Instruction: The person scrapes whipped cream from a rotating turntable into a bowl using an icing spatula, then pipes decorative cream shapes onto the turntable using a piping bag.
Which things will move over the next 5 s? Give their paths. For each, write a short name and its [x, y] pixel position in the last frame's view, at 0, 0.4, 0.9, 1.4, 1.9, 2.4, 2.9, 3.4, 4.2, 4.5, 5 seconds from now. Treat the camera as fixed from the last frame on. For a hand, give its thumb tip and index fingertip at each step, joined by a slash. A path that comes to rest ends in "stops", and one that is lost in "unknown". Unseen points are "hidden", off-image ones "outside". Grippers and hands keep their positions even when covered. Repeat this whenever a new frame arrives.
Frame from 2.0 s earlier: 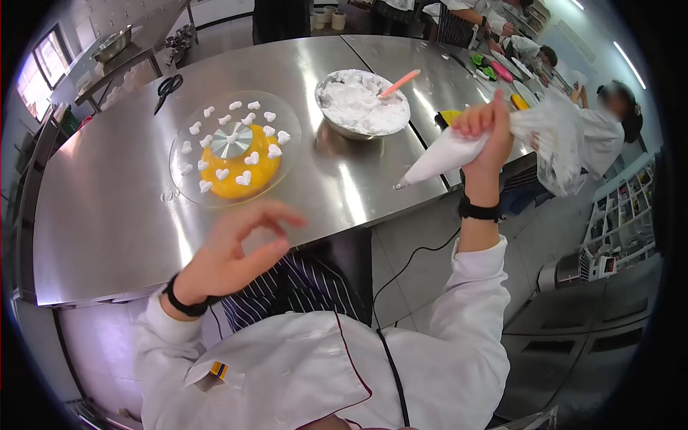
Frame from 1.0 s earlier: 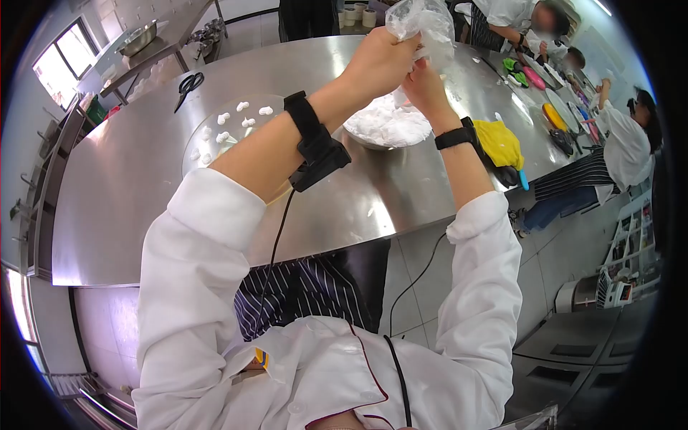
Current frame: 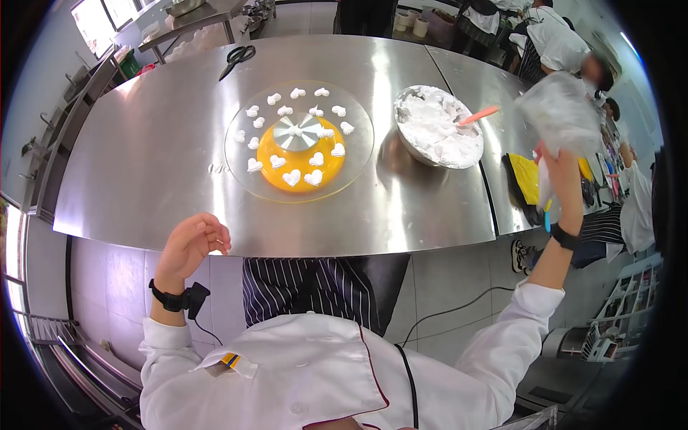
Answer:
white piping bag: [550, 172] [432, 217] [418, 190] [430, 202] stops
glass turntable with yellow base: [299, 140] [285, 139] [296, 124] [309, 119] [265, 126] [253, 129] [251, 122] [241, 120] [218, 128] [218, 134] [207, 138]
icing spatula with blue handle: [546, 218] [546, 218] [546, 218] [545, 213] [589, 212] [464, 234] [393, 192] [385, 174] [354, 195] [349, 199] [342, 197]
left hand: [205, 224]/[222, 228] [251, 188]/[269, 174] [253, 186]/[272, 169] [249, 182]/[268, 165] [248, 181]/[269, 165] [215, 156]/[238, 143] [208, 150]/[233, 138] [210, 148]/[231, 139] [207, 181]/[239, 169] [210, 190]/[250, 178] [198, 193]/[232, 175]
right hand: [543, 145]/[542, 156] [453, 220]/[454, 222] [419, 205]/[436, 188] [547, 217]/[550, 209] [585, 218]/[589, 220] [474, 282]/[471, 283] [427, 241]/[424, 249] [422, 214]/[424, 224] [390, 232]/[395, 242] [384, 235]/[387, 247] [375, 234]/[378, 248]

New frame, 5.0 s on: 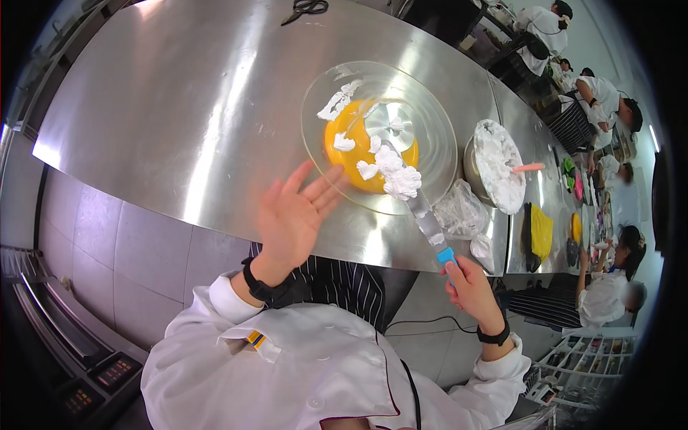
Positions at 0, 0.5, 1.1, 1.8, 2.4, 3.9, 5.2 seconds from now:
icing spatula with blue handle: [424, 218] [400, 224] [515, 217] [543, 251] [448, 208] [515, 218] [452, 210]
left hand: [268, 173]/[312, 158] [299, 191]/[347, 180] [313, 195]/[354, 183] [308, 185]/[344, 169] [298, 162]/[333, 151] [291, 169]/[329, 149] [276, 147]/[310, 131]
right hand: [449, 266]/[444, 277] [434, 266]/[428, 280] [518, 252]/[526, 238] [533, 304]/[528, 293] [468, 263]/[462, 257] [509, 264]/[520, 250] [475, 264]/[480, 269]

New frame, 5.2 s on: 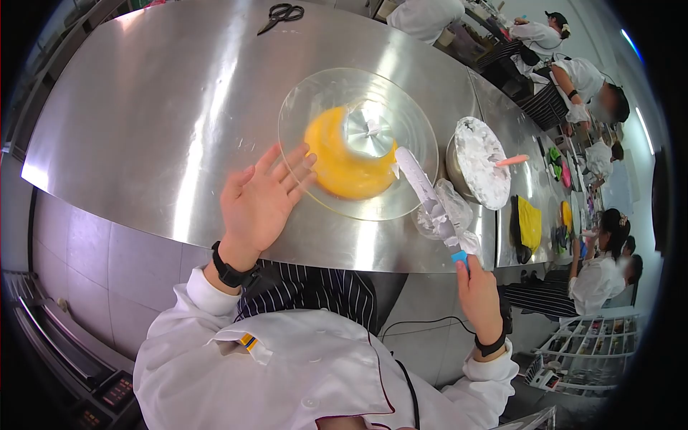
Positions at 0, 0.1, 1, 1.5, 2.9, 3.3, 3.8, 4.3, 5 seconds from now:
white piping bag: [462, 231] [462, 231] [462, 231] [462, 231] [462, 231] [462, 231] [462, 231] [462, 239] [444, 228]
icing spatula with blue handle: [435, 212] [432, 212] [433, 222] [396, 255] [529, 211] [533, 223] [502, 245] [506, 213] [523, 212]
metal bowl of whipped cream: [479, 162] [479, 162] [479, 162] [479, 162] [479, 162] [484, 166] [489, 170] [497, 178] [497, 178]
left hand: [252, 164]/[285, 145] [256, 174]/[288, 151] [241, 154]/[278, 132] [250, 181]/[287, 151] [374, 254]/[390, 248] [479, 181]/[463, 177] [476, 186]/[463, 180] [458, 261]/[471, 231] [484, 249]/[474, 219]
right hand: [462, 264]/[467, 268] [458, 265]/[464, 269] [454, 273]/[459, 280] [432, 308]/[435, 308] [536, 246]/[533, 242] [549, 248]/[545, 250] [513, 281]/[503, 279] [510, 254]/[516, 240] [527, 249]/[518, 247]

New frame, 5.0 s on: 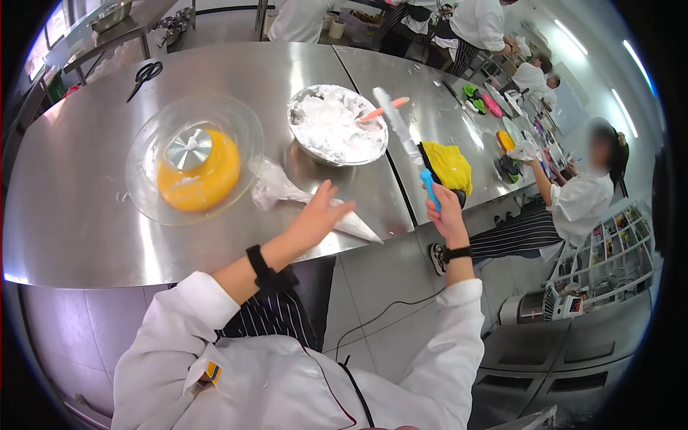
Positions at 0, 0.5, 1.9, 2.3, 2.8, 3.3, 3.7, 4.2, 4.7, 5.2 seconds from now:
white piping bag: [314, 202] [318, 188] stops
icing spatula with blue handle: [411, 148] [430, 190] [436, 201] [464, 186] [301, 200] [276, 188] [264, 194] [253, 191] [281, 160] [267, 167]
left hand: [348, 206]/[331, 178] [313, 154]/[318, 148] [318, 186]/[326, 183] [197, 259]/[212, 262] [119, 200]/[136, 184] [126, 218]/[147, 199] [125, 223]/[153, 203] [110, 225]/[135, 199] [117, 225]/[149, 200] unknown
right hand: [435, 186]/[425, 188] [457, 221]/[448, 225] [456, 236]/[453, 243] [462, 228]/[461, 225] [339, 243]/[352, 248] [311, 220]/[328, 226] [298, 226]/[313, 229] [286, 224]/[304, 229] [312, 194]/[329, 205] [298, 197]/[317, 204]

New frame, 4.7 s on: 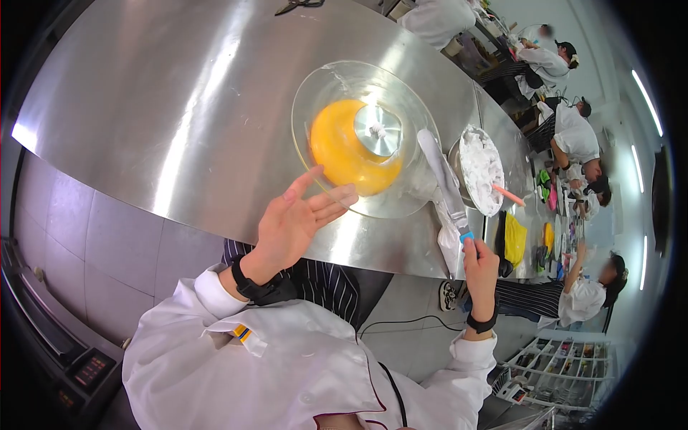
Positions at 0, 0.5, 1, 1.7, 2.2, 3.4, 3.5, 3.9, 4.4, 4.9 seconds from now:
icing spatula with blue handle: [450, 196] [433, 192] [461, 217] [534, 253] [499, 250] [515, 239] [505, 222] [500, 219] [534, 238] [508, 228]
right hand: [468, 242]/[468, 253] [455, 237]/[459, 246] [465, 263]/[460, 274] [512, 284]/[516, 278] [493, 276]/[502, 266] [510, 262]/[514, 255] [503, 247]/[511, 238] [503, 242]/[511, 233] [516, 256]/[519, 256] [501, 242]/[504, 245]

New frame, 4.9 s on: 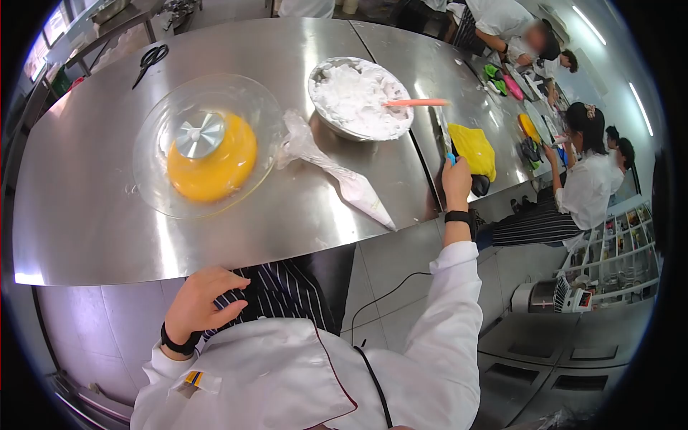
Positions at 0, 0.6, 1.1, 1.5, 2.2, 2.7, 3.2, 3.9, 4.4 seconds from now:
white piping bag: [342, 174] [330, 155] [322, 140] [239, 120] [228, 139] [240, 145] [224, 158] stops
glass turntable with yellow base: [204, 143] [204, 143] [207, 151] [201, 167] [212, 170] stops
left hand: [244, 303]/[245, 285] [176, 228]/[187, 212] [146, 206]/[160, 186] [147, 225]/[159, 202] [193, 258]/[207, 240] [238, 174]/[251, 189] [207, 175]/[228, 185] [202, 174]/[214, 204] [203, 169]/[211, 200]
right hand: [449, 159]/[457, 161] [336, 168]/[345, 166] [360, 44]/[353, 89] [291, 18]/[260, 79] [238, 63]/[248, 109] [240, 80]/[247, 122] [218, 99]/[233, 128] stops

